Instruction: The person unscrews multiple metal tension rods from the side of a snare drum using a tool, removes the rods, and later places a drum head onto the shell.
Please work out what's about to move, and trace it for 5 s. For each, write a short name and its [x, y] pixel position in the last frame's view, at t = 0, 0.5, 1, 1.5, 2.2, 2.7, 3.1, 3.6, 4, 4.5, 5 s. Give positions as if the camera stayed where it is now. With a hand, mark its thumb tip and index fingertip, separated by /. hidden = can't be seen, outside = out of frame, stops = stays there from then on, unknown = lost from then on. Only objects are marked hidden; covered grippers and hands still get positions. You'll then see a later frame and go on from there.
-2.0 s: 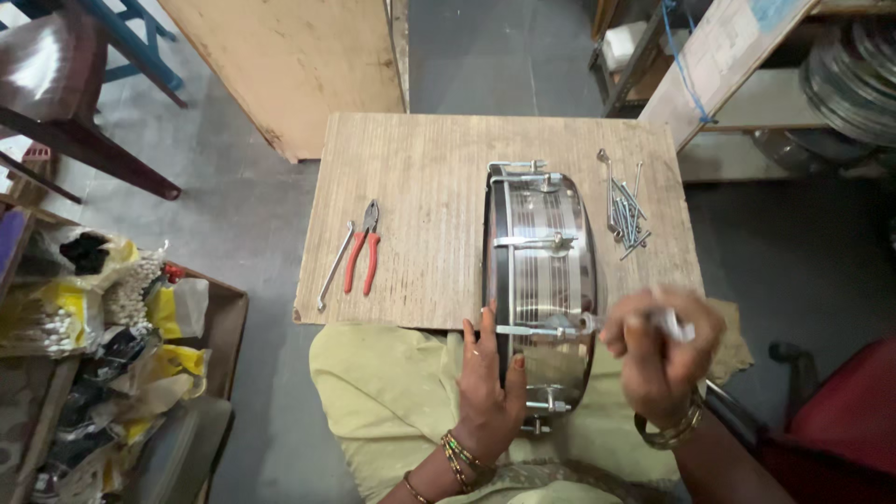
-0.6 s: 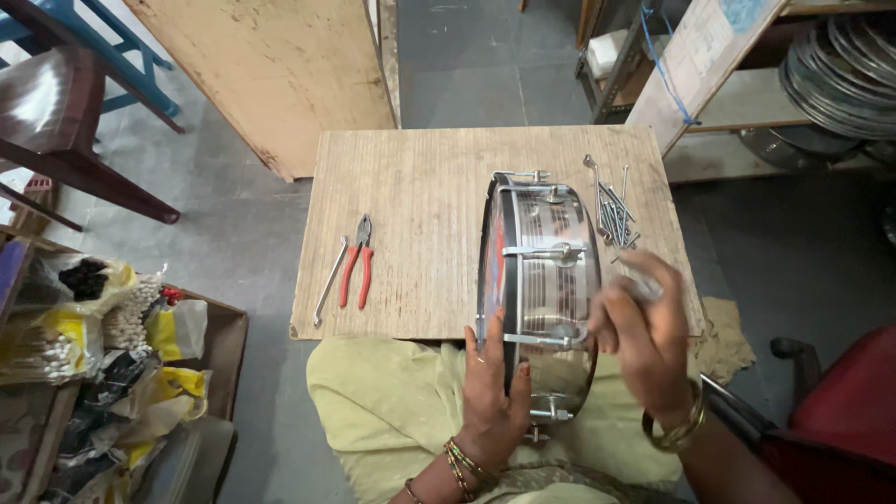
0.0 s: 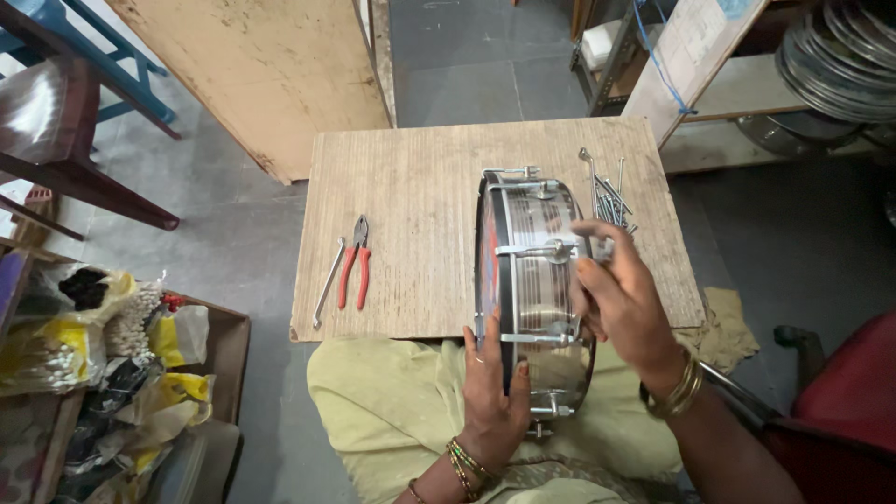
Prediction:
open-ended steel wrench: [591, 287] [603, 358] [624, 292] [611, 308] [613, 351] [591, 286] [615, 297] [587, 340] [596, 309] [606, 323] [592, 372]
left hand: [521, 365]/[492, 318] [526, 365]/[497, 316] [522, 362]/[494, 315] [524, 364]/[498, 317] [523, 360]/[490, 311] [524, 360]/[498, 314] [524, 362]/[497, 314] [518, 357]/[488, 308] [520, 355]/[485, 307] [519, 344]/[475, 286] [516, 310]/[477, 258]
right hand: [584, 264]/[574, 236] [605, 367]/[616, 366] [628, 277]/[640, 237] [610, 297]/[610, 263] [605, 348]/[619, 340] [586, 270]/[572, 243] [616, 280]/[612, 250] [592, 351]/[602, 349] [593, 299]/[598, 272] [598, 316]/[609, 292] [589, 366]/[594, 347]

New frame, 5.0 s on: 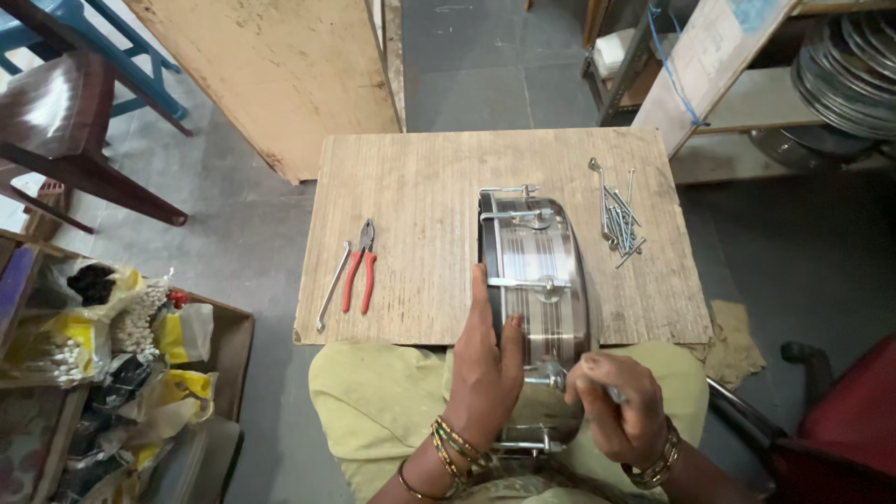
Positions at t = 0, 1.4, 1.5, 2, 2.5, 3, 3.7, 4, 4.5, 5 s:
open-ended steel wrench: [588, 386] [563, 303] [564, 268] [577, 305] [598, 258] [555, 256] [556, 253] [561, 301] [586, 259] [555, 253]
left hand: [513, 321]/[474, 268] [500, 334]/[465, 282] [501, 333]/[465, 280] [505, 338]/[469, 285] [498, 340]/[463, 291] stops
right hand: [585, 379]/[591, 361] [554, 291]/[557, 266] [557, 253]/[560, 216] [577, 293]/[588, 275] [598, 237]/[606, 205] [551, 225]/[541, 201] [551, 224]/[542, 200] [566, 281]/[571, 256] [579, 247]/[584, 208] [544, 227]/[535, 197]

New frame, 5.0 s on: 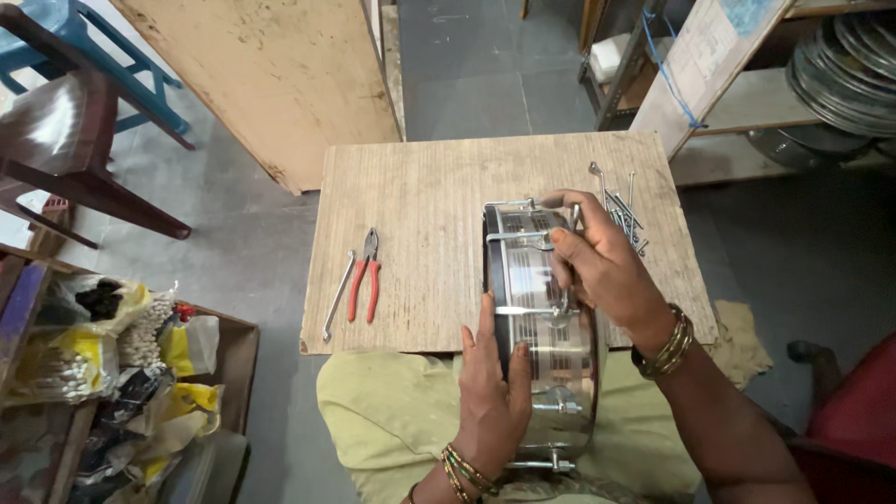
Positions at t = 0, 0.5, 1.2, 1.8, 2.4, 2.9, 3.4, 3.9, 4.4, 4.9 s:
chrome snare drum: [540, 336] [542, 335] [542, 330] [541, 338] [541, 336] [541, 334] [538, 332] [541, 328] [532, 322] [524, 318]
open-ended steel wrench: [570, 259] [576, 262] [584, 271] [577, 298] [586, 294] [599, 314] [569, 273] [589, 261] [691, 278] hidden
left hand: [521, 349]/[485, 300] [528, 356]/[490, 303] [522, 348]/[488, 299] [517, 348]/[484, 303] [520, 351]/[489, 306] [521, 351]/[488, 305] [513, 343]/[480, 298] [521, 339]/[483, 290] [489, 309]/[467, 284] [485, 273]/[469, 237]
right hand: [558, 233]/[548, 204] [569, 238]/[558, 209] [574, 254]/[572, 220] [569, 281]/[570, 255] [578, 269]/[580, 241] [585, 295]/[593, 279] [566, 263]/[563, 220] [579, 257]/[582, 212] [713, 246]/[679, 246] [544, 328]/[552, 335]

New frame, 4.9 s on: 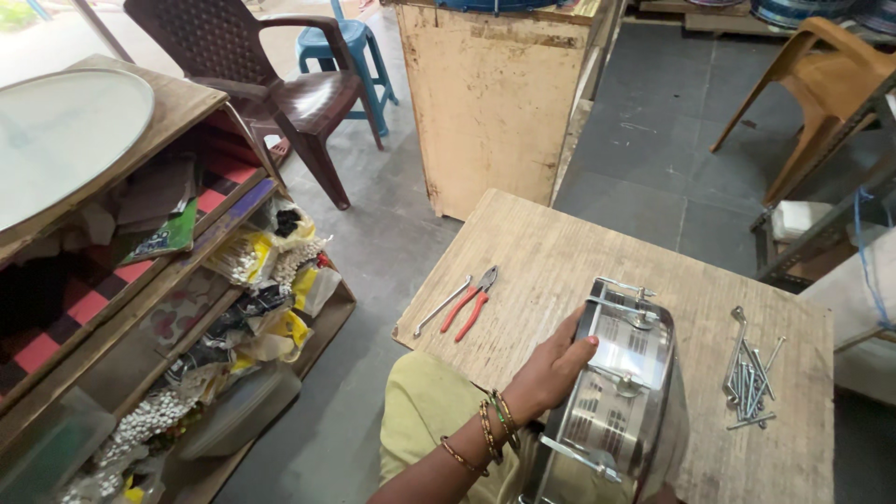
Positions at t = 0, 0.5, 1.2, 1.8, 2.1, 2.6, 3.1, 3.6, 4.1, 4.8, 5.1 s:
chrome snare drum: [610, 399] [611, 404] [599, 391] [624, 392] [638, 393] [630, 380] [616, 369] [615, 371] [617, 376] [625, 395] [620, 410]
open-ended steel wrench: hidden hidden hidden [738, 467] [798, 472] [729, 454] [685, 463] [685, 469] [672, 430] outside [739, 468]
left hand: [591, 340]/[588, 305] [587, 344]/[595, 311] [563, 413]/[543, 353] [591, 392]/[579, 329] [618, 386]/[596, 318] [609, 358]/[596, 304] [607, 358]/[591, 302] [607, 364]/[589, 302] [609, 355]/[587, 299] [602, 387]/[585, 327] [586, 430]/[571, 361]
right hand: [616, 438]/[621, 451] [601, 440]/[612, 460] [624, 439]/[638, 470] [742, 447]/[738, 454] [833, 461]/[829, 437] [753, 455]/[783, 446] [696, 475]/[717, 475] [700, 477]/[722, 482] [668, 428]/[682, 423] outside [770, 481]/[789, 469]

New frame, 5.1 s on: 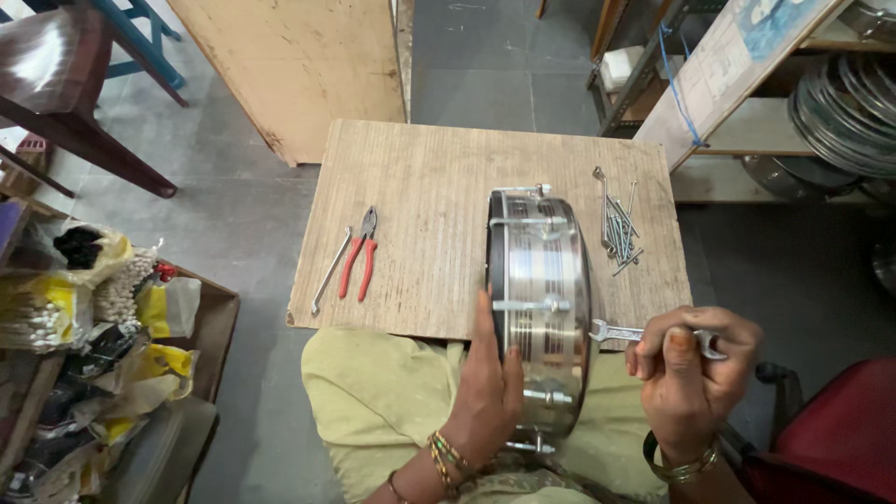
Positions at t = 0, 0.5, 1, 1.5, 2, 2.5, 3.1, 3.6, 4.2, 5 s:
open-ended steel wrench: [654, 336] [613, 349] [634, 321] [591, 288] [607, 333] [623, 328] [610, 301] [591, 292] [605, 299] [596, 299]
left hand: [513, 350]/[479, 290] [511, 360]/[476, 302] [518, 363]/[483, 304] [518, 368]/[487, 308] [522, 372]/[489, 312] [522, 369]/[489, 310] [523, 371]/[492, 311] [526, 372]/[494, 312] [526, 371]/[497, 311] [534, 375]/[503, 315]
right hand: [680, 338]/[693, 322] [615, 350]/[628, 340] [642, 307]/[652, 298] [594, 259]/[588, 238] [600, 320]/[605, 298] [620, 314]/[624, 295] [616, 278]/[615, 251] [586, 256]/[574, 237] [604, 275]/[601, 251] [597, 260]/[582, 243]

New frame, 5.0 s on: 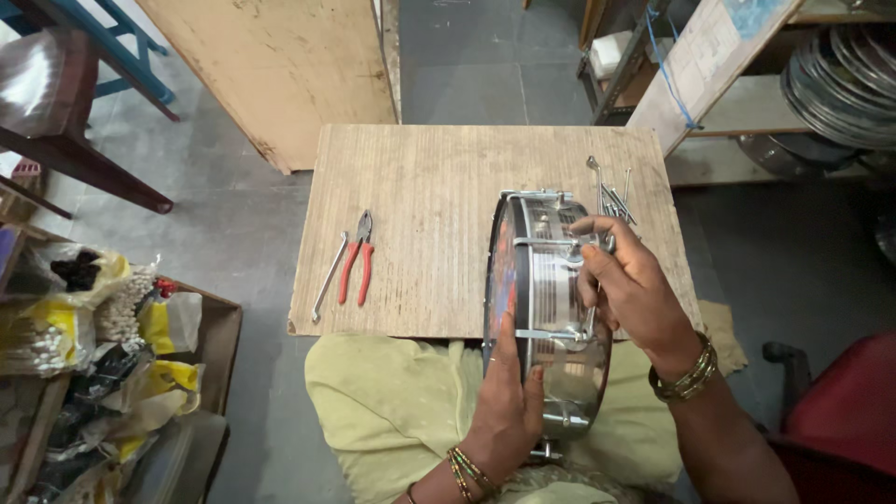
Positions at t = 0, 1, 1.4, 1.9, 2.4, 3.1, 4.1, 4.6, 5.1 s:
chrome snare drum: [549, 325] [547, 311] [545, 311] [548, 308] [545, 316] [551, 331] [544, 306] [540, 311] [539, 300]
open-ended steel wrench: [595, 290] [634, 338] [598, 280] [614, 331] [624, 296] [645, 275] [622, 325] [662, 317] [608, 332]
left hand: [537, 372]/[501, 313] [527, 362]/[493, 306] [524, 362]/[488, 304] [531, 361]/[494, 305] [532, 363]/[497, 305] [545, 384]/[515, 324] [531, 359]/[499, 305] [521, 352]/[488, 294] [524, 348]/[488, 290]
right hand: [594, 250]/[578, 234] [625, 314]/[634, 299] [588, 252]/[583, 226] [607, 320]/[616, 307] [626, 282]/[631, 253] [648, 235]/[640, 214] [625, 312]/[635, 294] [691, 295]/[700, 281] [609, 323]/[622, 312]

